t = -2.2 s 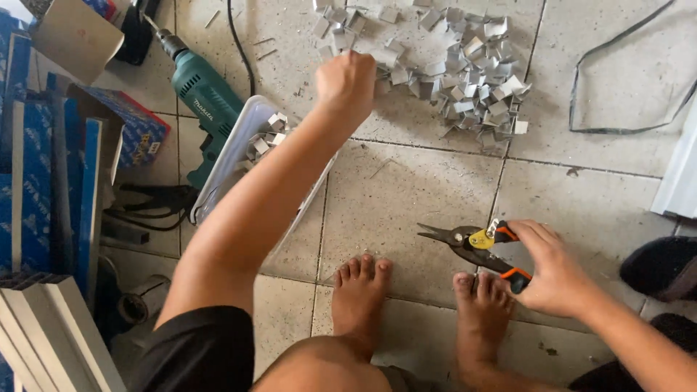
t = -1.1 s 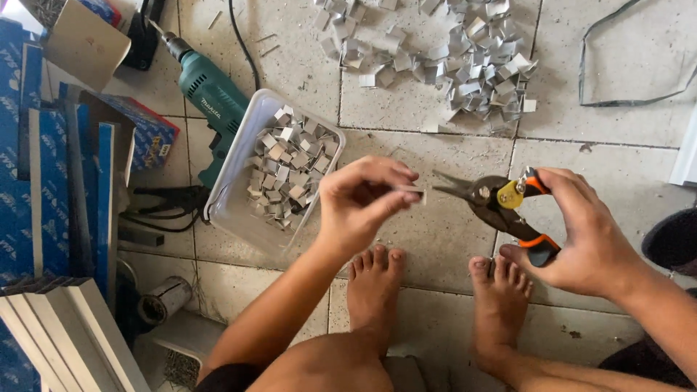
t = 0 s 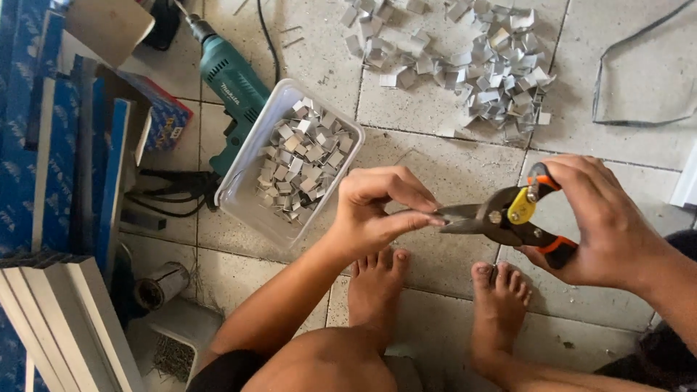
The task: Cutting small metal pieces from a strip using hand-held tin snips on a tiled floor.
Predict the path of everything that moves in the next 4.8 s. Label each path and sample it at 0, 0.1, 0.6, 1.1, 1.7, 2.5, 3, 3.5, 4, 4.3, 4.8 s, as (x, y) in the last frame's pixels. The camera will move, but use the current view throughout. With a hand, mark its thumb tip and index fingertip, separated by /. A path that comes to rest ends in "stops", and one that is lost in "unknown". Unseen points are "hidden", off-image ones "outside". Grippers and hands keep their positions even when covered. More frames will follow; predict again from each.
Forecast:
tin snips with orange and black handles: (512, 218) (510, 221) (510, 216) (538, 202) (520, 202) (494, 220) (507, 242) (531, 213) (524, 237) (533, 220) (509, 226)
small metal angle piece: (439, 218) (442, 222) (432, 230) (372, 173) (437, 169) (429, 205) (444, 238) (320, 172) hidden hidden hidden
small metal angle piece: hidden hidden hidden hidden hidden hidden hidden hidden hidden (453, 165) (435, 207)
left hand: (435, 222)/(426, 214) (436, 228)/(425, 218) (433, 238)/(423, 228) (378, 163)/(382, 144) (433, 183)/(429, 176) (428, 214)/(418, 207) (440, 247)/(429, 242) (341, 163)/(340, 163) (458, 115)/(457, 108) (445, 171)/(442, 166) (431, 210)/(428, 206)
right hand: (527, 243)/(537, 168) (528, 244)/(538, 164) (532, 216)/(563, 194) (551, 247)/(575, 198) (541, 243)/(555, 188) (507, 250)/(523, 185) (536, 237)/(538, 204) (569, 242)/(573, 197) (568, 270)/(567, 220) (569, 259)/(578, 197) (554, 258)/(547, 187)

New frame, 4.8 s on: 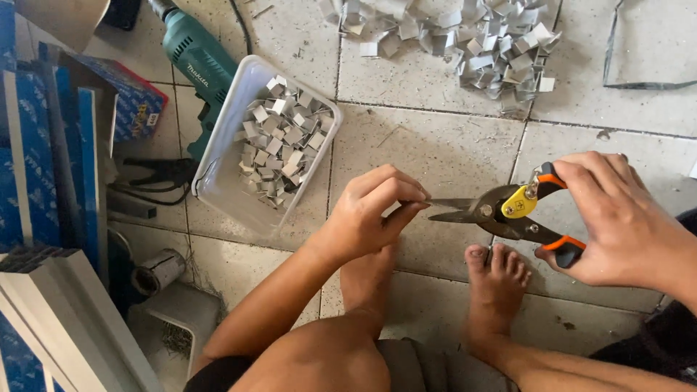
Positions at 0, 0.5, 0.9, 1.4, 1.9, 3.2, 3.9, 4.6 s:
tin snips with orange and black handles: (511, 212) (505, 215) (522, 185) (520, 229) (532, 224) (505, 202) (501, 217) (524, 195)
small metal angle piece: (426, 201) (412, 211) hidden hidden hidden hidden hidden hidden
small metal angle piece: hidden hidden hidden hidden (525, 83) (419, 183) (406, 205) hidden
left hand: (422, 204)/(417, 202) (410, 211)/(402, 211) (269, 152)/(263, 136) (504, 86)/(512, 82) (505, 96)/(519, 90) (415, 187)/(421, 168) (405, 207)/(377, 201) (272, 159)/(267, 148)
right hand: (559, 245)/(552, 169) (548, 222)/(558, 196) (564, 217)/(571, 166) (557, 261)/(559, 211) (567, 261)/(576, 202) (537, 230)/(557, 167) (520, 245)/(543, 193) (551, 228)/(562, 185)

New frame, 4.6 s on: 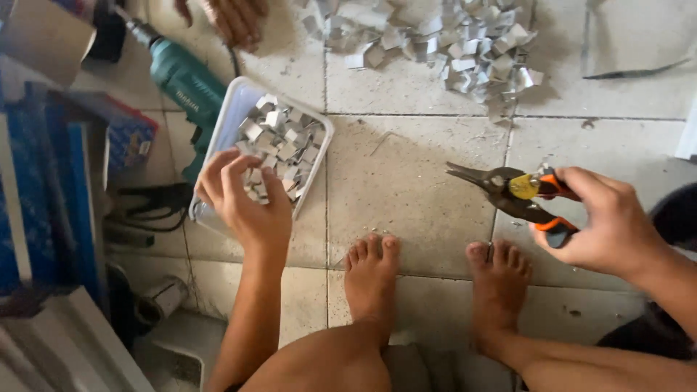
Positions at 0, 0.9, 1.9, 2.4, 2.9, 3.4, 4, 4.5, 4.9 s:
tin snips with orange and black handles: (516, 194) (513, 202) (479, 210) (486, 215) (483, 217) (515, 187) (503, 197) (496, 205) (501, 208)
small metal angle piece: hidden (424, 155) (401, 196) (405, 216) (403, 230) hidden hidden hidden hidden
left hand: (265, 173)/(259, 163) (416, 160)/(414, 154) (404, 203)/(396, 197) (406, 222)/(399, 215) (399, 232)/(388, 227) (273, 185)/(268, 178) (288, 171)/(266, 135) (310, 113)/(294, 96) (359, 55)/(357, 42)
right hand: (545, 225)/(552, 182) (533, 251)/(541, 199) (510, 253)/(512, 191) (524, 233)/(526, 191) (545, 213)/(532, 177) (546, 209)/(541, 165) (540, 223)/(539, 169) (540, 238)/(534, 177) (541, 241)/(541, 177)

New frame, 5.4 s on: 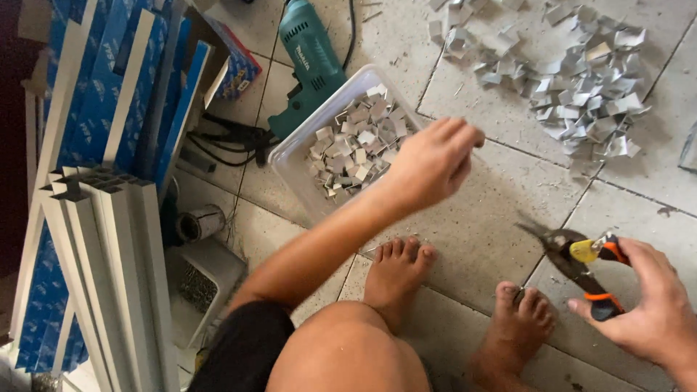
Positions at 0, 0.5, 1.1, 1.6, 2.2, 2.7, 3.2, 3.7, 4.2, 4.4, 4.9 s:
tin snips with orange and black handles: (576, 257) (584, 264) (577, 264) (590, 263) (565, 262) (563, 262) (581, 256) (578, 251) (565, 249) (569, 251) (587, 246)
small metal angle piece: hidden hidden hidden (514, 171) (494, 230) (472, 244) hidden hidden hidden hidden hidden
small metal angle piece: hidden hidden hidden hidden hidden hidden hidden (469, 45) (507, 114) (508, 129) (491, 167)
left hand: (465, 146)/(475, 137) (493, 124)/(517, 94) (499, 87)/(509, 76) (506, 171)/(511, 169) (494, 238)/(485, 227) (480, 253)/(467, 243) (439, 58)/(434, 46) (465, 56)/(474, 35) (499, 128)/(509, 106) (507, 147)/(512, 122) (493, 184)/(490, 169)
right hand: (580, 305)/(613, 245) (581, 316)/(622, 256) (581, 320)/(624, 256) (586, 315)/(640, 248) (588, 306)/(618, 237) (619, 275)/(640, 264) (625, 302)/(653, 250) (619, 303)/(649, 245) (605, 302)/(639, 243) (616, 306)/(644, 247) (613, 297)/(657, 244)

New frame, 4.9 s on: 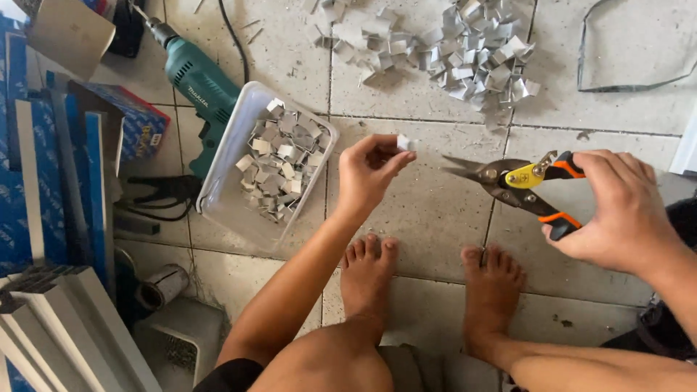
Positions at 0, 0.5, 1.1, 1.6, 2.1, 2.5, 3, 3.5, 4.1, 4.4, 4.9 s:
tin snips with orange and black handles: (517, 184) (498, 203) (489, 206) (491, 202) (494, 179) (488, 179) (486, 185) (491, 209) (477, 215) stops
small metal angle piece: (404, 143) (409, 176) (412, 184) (400, 183) (386, 181) (389, 184) (410, 192) (405, 196) (401, 215) (397, 224) (385, 220)
left hand: (412, 158)/(404, 145) (412, 188)/(402, 178) (413, 195)/(404, 184) (401, 191)/(394, 186) (381, 191)/(371, 197) (384, 187)/(375, 193) (409, 198)/(408, 172) (407, 201)/(399, 195) (400, 219)/(389, 207) (394, 228)/(380, 217) (386, 228)/(369, 218)
right hand: (557, 222)/(570, 161) (531, 247)/(539, 186) (521, 251)/(531, 188) (511, 257)/(521, 192) (526, 213)/(513, 182) (501, 220)/(507, 202) (494, 226)/(511, 196) (504, 245)/(503, 199) (496, 247)/(495, 183) (491, 227)/(505, 186) (490, 234)/(494, 173)

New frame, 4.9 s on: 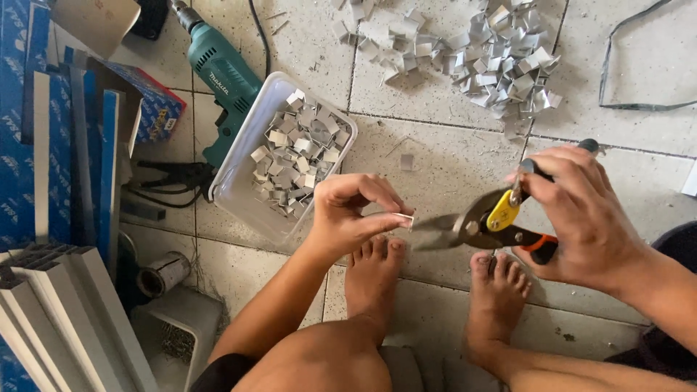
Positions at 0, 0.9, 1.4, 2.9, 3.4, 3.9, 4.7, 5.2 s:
tin snips with orange and black handles: (495, 220) (529, 193) (526, 221) (489, 222) (485, 227) (481, 221) (521, 200) (511, 228)
small metal angle piece: (406, 162) (406, 162) (398, 159) (407, 215) (396, 223) (397, 224) hidden hidden
left hand: (406, 227)/(388, 215) (294, 161)/(284, 144) (402, 163)/(405, 138) (409, 218)/(394, 198) (395, 229)/(371, 208) (396, 232)/(371, 212) (286, 158)/(282, 144) (405, 45)/(399, 47)
right hand: (505, 239)/(514, 178) (548, 210)/(564, 174) (535, 257)/(553, 209) (521, 245)/(515, 194) (530, 230)/(517, 197) (517, 221)/(502, 192) (539, 232)/(541, 197) (534, 264)/(533, 224)

